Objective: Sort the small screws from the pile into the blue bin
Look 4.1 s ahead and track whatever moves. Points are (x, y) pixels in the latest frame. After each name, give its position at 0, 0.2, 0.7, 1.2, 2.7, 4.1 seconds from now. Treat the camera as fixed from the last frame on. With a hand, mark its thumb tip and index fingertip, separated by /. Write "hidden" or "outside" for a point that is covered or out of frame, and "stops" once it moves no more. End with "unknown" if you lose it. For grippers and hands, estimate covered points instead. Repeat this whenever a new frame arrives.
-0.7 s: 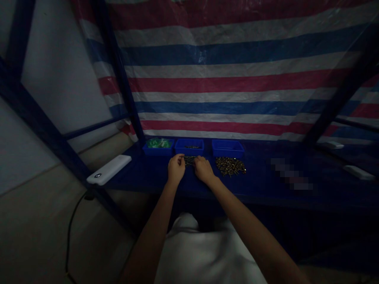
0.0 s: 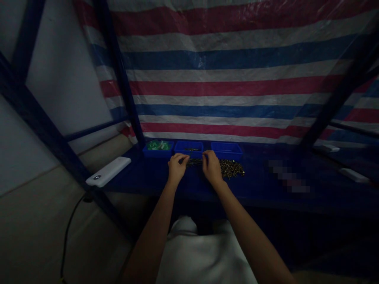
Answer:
small metal screw: (187, 159) (186, 151) (192, 141) (196, 148) hidden hidden
left hand: (189, 157)/(190, 158) (189, 149)/(190, 149) (190, 147)/(192, 148) (195, 152)/(195, 153) (182, 155)/(182, 156) (197, 163)/(198, 163)
right hand: (204, 157)/(201, 155) (207, 161)/(204, 157) (208, 163)/(204, 159) (207, 163)/(204, 159) (194, 165)/(194, 164) (198, 156)/(197, 157)

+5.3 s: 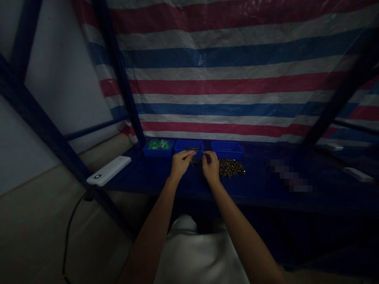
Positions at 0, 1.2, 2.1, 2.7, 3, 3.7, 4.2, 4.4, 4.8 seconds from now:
small metal screw: hidden hidden (190, 156) (193, 154) (194, 155) (195, 157) (194, 156) (193, 158) (191, 143)
left hand: (194, 153)/(195, 152) (188, 151)/(188, 152) (189, 161)/(190, 161) (193, 159)/(193, 161) (192, 159)/(191, 162) (194, 161)/(193, 164) (193, 156)/(194, 157) (190, 155)/(192, 158) (191, 148)/(192, 151)
right hand: (205, 157)/(202, 154) (197, 162)/(195, 162) (191, 159)/(190, 160) (197, 156)/(196, 157) (204, 160)/(202, 159) (204, 163)/(201, 161) stops

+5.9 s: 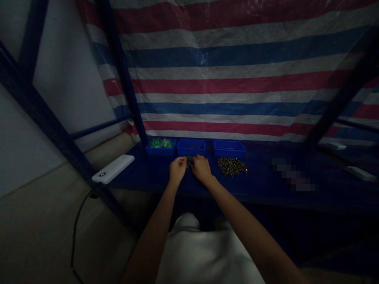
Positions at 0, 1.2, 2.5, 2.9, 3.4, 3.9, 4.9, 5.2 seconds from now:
small metal screw: hidden (199, 153) (177, 148) (193, 152) hidden hidden hidden hidden
left hand: (186, 160)/(187, 160) (195, 160)/(196, 160) (183, 149)/(186, 149) (196, 152)/(196, 154) (193, 147)/(193, 149) (190, 158)/(191, 159) (190, 158)/(191, 161) (185, 156)/(186, 154)
right hand: (192, 164)/(193, 162) (202, 153)/(199, 152) (211, 161)/(208, 158) (211, 161)/(207, 158) (206, 162)/(205, 160) (203, 162)/(203, 161) (195, 163)/(193, 165) (198, 156)/(197, 158)

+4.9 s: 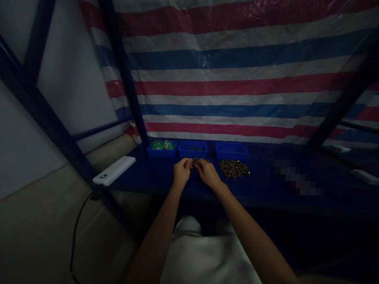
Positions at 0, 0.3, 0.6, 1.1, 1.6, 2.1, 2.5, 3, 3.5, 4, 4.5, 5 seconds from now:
small metal screw: hidden (196, 159) (206, 149) (200, 161) (206, 140) hidden hidden hidden hidden hidden hidden hidden
small metal screw: hidden hidden hidden hidden hidden hidden hidden (200, 157) (191, 157) (209, 148) (202, 142) hidden
left hand: (192, 160)/(193, 163) (187, 158)/(188, 156) (186, 160)/(188, 158) (185, 161)/(187, 159) (175, 160)/(176, 156) (175, 163)/(177, 159) stops
right hand: (197, 166)/(195, 167) (200, 158)/(199, 160) (204, 154)/(202, 156) (203, 164)/(200, 164) (206, 144)/(205, 146) (205, 155)/(204, 155) (202, 163)/(203, 163) (202, 158)/(203, 159) (196, 159)/(195, 160) (206, 153)/(205, 155) (202, 141)/(203, 144) (211, 159)/(210, 159)

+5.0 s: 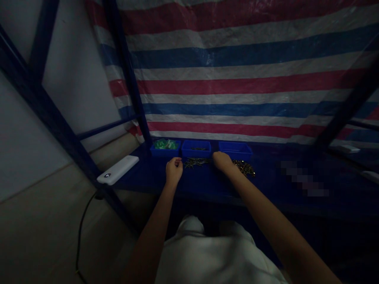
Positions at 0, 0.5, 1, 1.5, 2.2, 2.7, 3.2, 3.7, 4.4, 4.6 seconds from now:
small metal screw: hidden hidden (205, 154) (204, 147) (214, 151) (209, 138) (201, 148) hidden hidden hidden
left hand: (180, 163)/(181, 160) (180, 163)/(181, 160) (180, 163)/(181, 160) (180, 163)/(182, 160) (180, 162)/(182, 160) (180, 162)/(182, 160) (180, 163)/(182, 161) (181, 163)/(183, 161) (195, 161)/(197, 160) (199, 159)/(201, 158)
right hand: (215, 159)/(214, 159) (212, 159)/(210, 161) (209, 157)/(207, 158) (204, 152)/(205, 154) (210, 158)/(210, 159) (207, 143)/(208, 145) (205, 149)/(203, 148) (208, 163)/(207, 164) (202, 159)/(201, 160) (203, 160)/(203, 162)

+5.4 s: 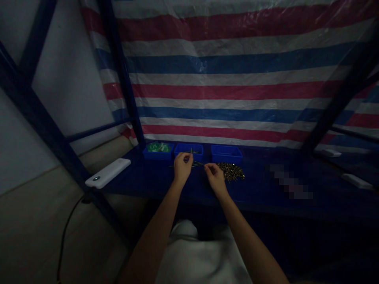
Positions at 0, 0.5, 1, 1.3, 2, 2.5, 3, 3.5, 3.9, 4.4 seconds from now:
small metal screw: (191, 151) (175, 148) (191, 146) hidden hidden hidden hidden hidden hidden hidden
small metal screw: hidden hidden hidden hidden hidden hidden (193, 162) (195, 161) (191, 153) (176, 150)
left hand: (192, 157)/(193, 157) (183, 153)/(183, 152) (190, 149)/(190, 151) (188, 144)/(187, 144) (191, 167)/(191, 168) (190, 165)/(189, 166) (194, 167)/(196, 167) (195, 166)/(196, 167) (192, 157)/(193, 156) (183, 156)/(184, 154)
right hand: (205, 166)/(204, 167) (202, 173)/(200, 175) (204, 175)/(201, 177) (203, 175)/(201, 176) (203, 176)/(201, 178) (195, 166)/(191, 165) (195, 161)/(193, 161) (197, 160)/(195, 159) (201, 162)/(197, 160) (201, 164)/(198, 161)

